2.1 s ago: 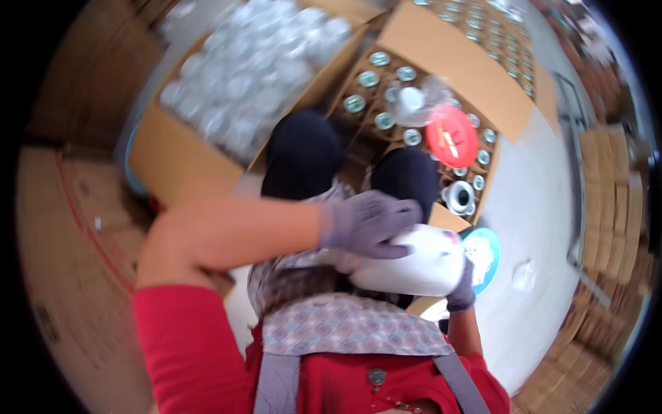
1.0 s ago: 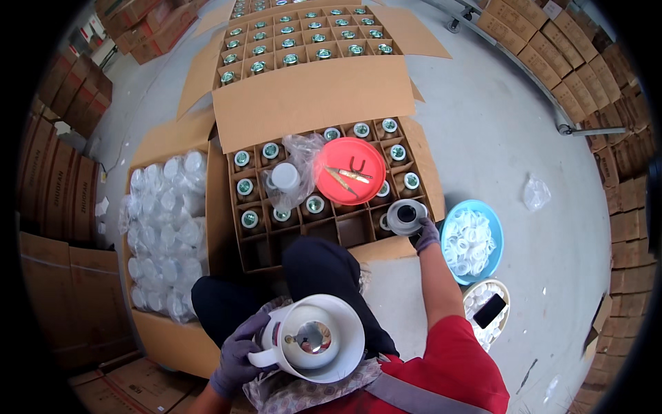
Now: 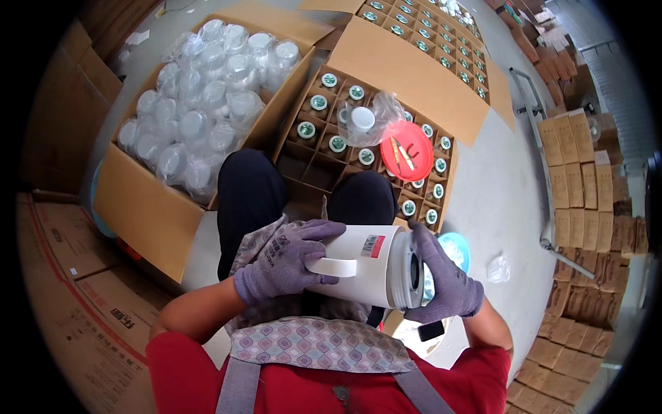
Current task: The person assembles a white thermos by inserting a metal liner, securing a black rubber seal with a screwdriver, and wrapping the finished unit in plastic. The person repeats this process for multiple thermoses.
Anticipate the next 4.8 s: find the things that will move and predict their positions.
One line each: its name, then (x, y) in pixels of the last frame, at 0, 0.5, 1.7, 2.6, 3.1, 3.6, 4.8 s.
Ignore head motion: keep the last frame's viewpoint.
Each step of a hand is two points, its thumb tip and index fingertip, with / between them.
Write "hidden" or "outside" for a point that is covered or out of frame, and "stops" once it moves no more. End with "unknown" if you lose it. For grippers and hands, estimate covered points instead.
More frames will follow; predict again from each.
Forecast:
white thermos jug: (354, 265) (352, 268) (333, 280) (337, 278) (339, 268) (367, 263) (353, 261)
grey thermos base with black plug: (408, 269) (399, 269) (387, 280) (390, 278) (389, 265) (410, 271) (395, 254)
left hand: (334, 283)/(318, 265) (333, 282)/(316, 267) (329, 267)/(342, 239) (332, 265)/(341, 240) (329, 265)/(335, 236) (340, 282)/(335, 267) (337, 296)/(333, 279)
right hand: (407, 313)/(419, 223) (399, 316)/(404, 226) (396, 312)/(370, 272) (392, 310)/(374, 258) (442, 319)/(422, 297) (455, 212)/(403, 199) (386, 225)/(381, 196)

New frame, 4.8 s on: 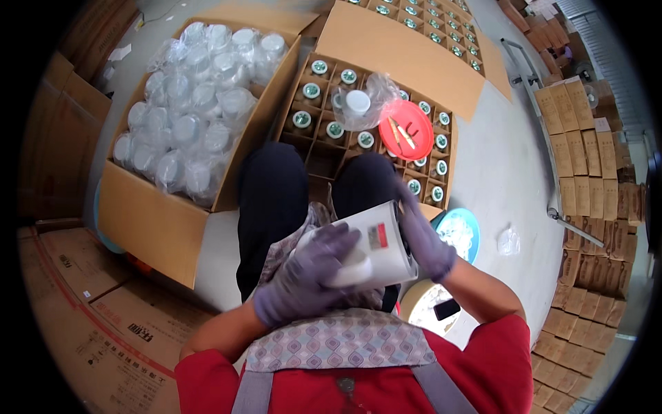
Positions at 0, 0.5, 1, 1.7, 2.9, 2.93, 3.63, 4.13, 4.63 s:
white thermos jug: (364, 250) (368, 219) (352, 178) (330, 265) (334, 292) (335, 289) (334, 282) (288, 141) (266, 128)
grey thermos base with black plug: (405, 240) (397, 207) (377, 172) (371, 263) (380, 291) (383, 290) (381, 278) hidden hidden
U-shaped metal tool: (412, 129) (412, 129) (412, 150) (416, 241) (407, 300) (401, 296) (394, 286) (404, 145) (404, 145)
left hand: (350, 288)/(345, 271) (346, 248)/(338, 233) (327, 170)/(329, 161) (319, 220)/(338, 218) (320, 261)/(335, 242) (319, 263)/(333, 243) (316, 272)/(314, 257) (247, 158)/(259, 154) (243, 145)/(250, 136)
right hand: (394, 211)/(386, 182) (395, 157)/(387, 150) (406, 160)/(410, 152) (430, 248)/(426, 242) (412, 300)/(407, 301) (410, 299)/(405, 297) (396, 292)/(392, 275) (406, 143)/(406, 139) (387, 124)/(390, 112)

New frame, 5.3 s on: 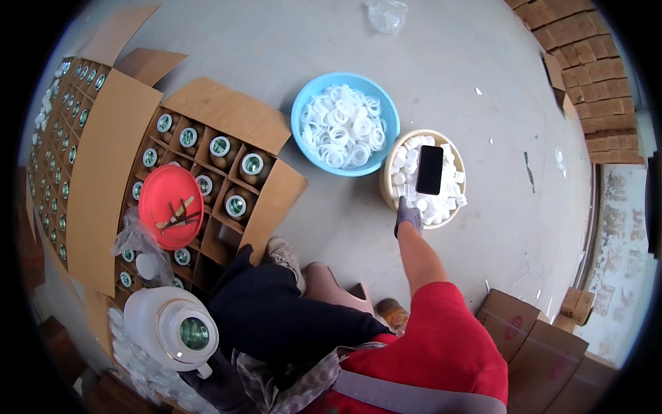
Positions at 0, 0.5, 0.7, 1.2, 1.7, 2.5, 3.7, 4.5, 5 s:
white thermos jug: (168, 326) (220, 302) (221, 298) (217, 302) (208, 319) (191, 332) (294, 303) (272, 298) (272, 298)
small white stopper: hidden hidden (329, 307) outside (199, 379) hidden hidden hidden hidden
white cup lid: (148, 266) (148, 266) (148, 266) (148, 266) (148, 266) (149, 374) (203, 336) (194, 329) (194, 329)
clear plastic bag: (137, 243) (137, 243) (137, 243) (137, 243) (137, 243) (137, 243) (152, 235) (146, 301) (230, 359)
left hand: (206, 353)/(185, 344) (217, 376)/(213, 358) (222, 392)/(216, 373) outside/(222, 393) (215, 405)/(197, 392) (190, 402)/(179, 387) (250, 391)/(242, 388) (171, 329)/(169, 319) (277, 396)/(263, 389)
right hand: (403, 199)/(414, 208) (398, 199)/(404, 190) (333, 318)/(325, 291) outside (208, 407)/(174, 393) (160, 363)/(130, 373) (159, 259)/(152, 237) (175, 289)/(167, 281) (296, 341)/(287, 341)

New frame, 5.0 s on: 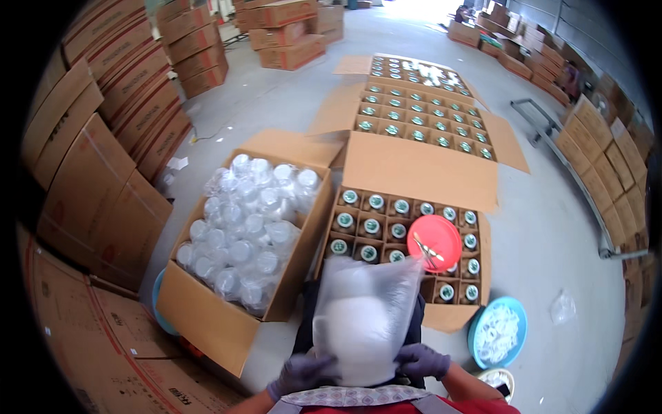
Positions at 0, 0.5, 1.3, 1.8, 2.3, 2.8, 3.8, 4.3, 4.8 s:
white thermos jug: (360, 342) (395, 337) (435, 328) (445, 323) (393, 204) (330, 201) (323, 244) hidden hidden
white cup lid: (357, 285) (380, 292) hidden hidden hidden hidden hidden hidden hidden
clear plastic bag: (364, 316) (394, 333) (410, 331) (414, 327) (366, 203) (315, 192) (308, 227) hidden hidden
white thermos jug: (305, 188) (305, 188) (305, 188) (305, 188) (305, 188) (314, 190) (329, 193) (312, 180) (350, 107)
clear plastic bag: hidden hidden hidden hidden hidden hidden (338, 204) (316, 193) (373, 120)
white cup lid: hidden hidden hidden hidden hidden hidden (335, 185) (311, 171) (367, 88)
left hand: (325, 363)/(328, 348) (385, 366)/(378, 328) (428, 385)/(431, 374) (420, 390)/(429, 370) (321, 288)/(327, 277) (256, 231)/(254, 227) (319, 220)/(322, 206) (314, 223)/(315, 208) (313, 219)/(314, 206)
right hand: (403, 368)/(392, 361) (448, 353)/(444, 352) (406, 311)/(433, 335) (426, 329)/(439, 332) (376, 212)/(380, 215) (313, 207)/(322, 204) (324, 202)/(327, 201) (313, 192)/(327, 186) (366, 134)/(384, 120)

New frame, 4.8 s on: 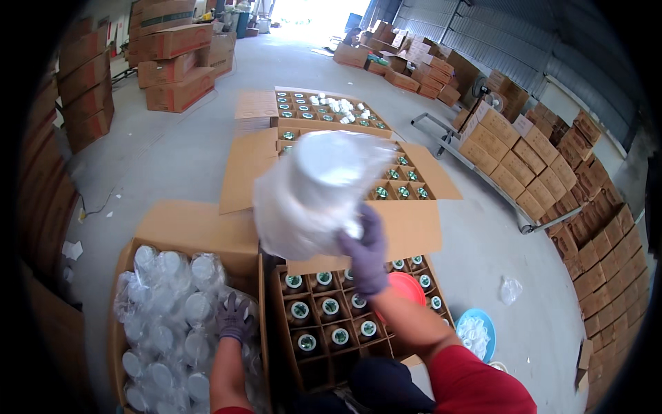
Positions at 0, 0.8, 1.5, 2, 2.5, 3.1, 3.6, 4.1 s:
white thermos jug: (313, 202) outside (407, 413) (406, 408) (401, 405) (419, 408) outside outside
clear plastic bag: (316, 197) (367, 410) (332, 317) (334, 303) stops
white cup lid: (329, 166) (391, 395) (388, 378) (385, 296) (341, 305) stops
grey thermos base with black plug: hidden hidden hidden hidden hidden (442, 378) (484, 375) (450, 370)
left hand: (252, 319)/(246, 303) (358, 390)/(377, 371) (404, 392)/(357, 352) (405, 395)/(363, 346) (395, 378)/(388, 357) outside outside (476, 400)/(500, 380)
right hand: (337, 235)/(351, 206) (419, 388)/(405, 364) (404, 285)/(407, 272) (397, 312)/(376, 278) (394, 309)/(387, 299) (498, 382)/(474, 361) (502, 410)/(539, 375) (522, 392)/(502, 345)

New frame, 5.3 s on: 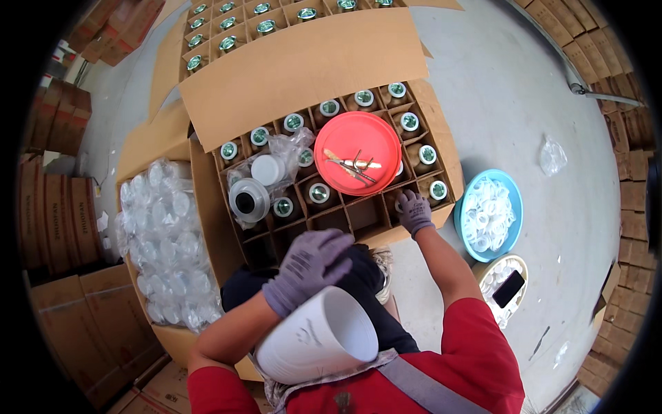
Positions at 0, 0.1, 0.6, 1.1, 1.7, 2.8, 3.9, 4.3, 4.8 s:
white thermos jug: (316, 339) (316, 339) (316, 339) (316, 339) (316, 339) (341, 351) (342, 344) (341, 345) (338, 326)
shiny silver thermos liner: (407, 204) (406, 202) (435, 245) (386, 235) (427, 286) (412, 193) (414, 138) stops
left hand: (346, 265)/(348, 238) (361, 281)/(369, 254) (427, 297)/(420, 211) (405, 299)/(349, 231) (402, 370)/(430, 326) (309, 380)/(304, 361) (308, 372)/(301, 353) (311, 372)/(306, 350) (304, 368)/(298, 336)
right hand: (398, 215)/(398, 193) (400, 212)/(401, 189) (451, 279)/(470, 219) (479, 260)/(467, 181) (478, 291)/(447, 242) (419, 195)/(439, 175) (432, 140)/(451, 153) (368, 165)/(373, 156) (359, 164)/(357, 137)

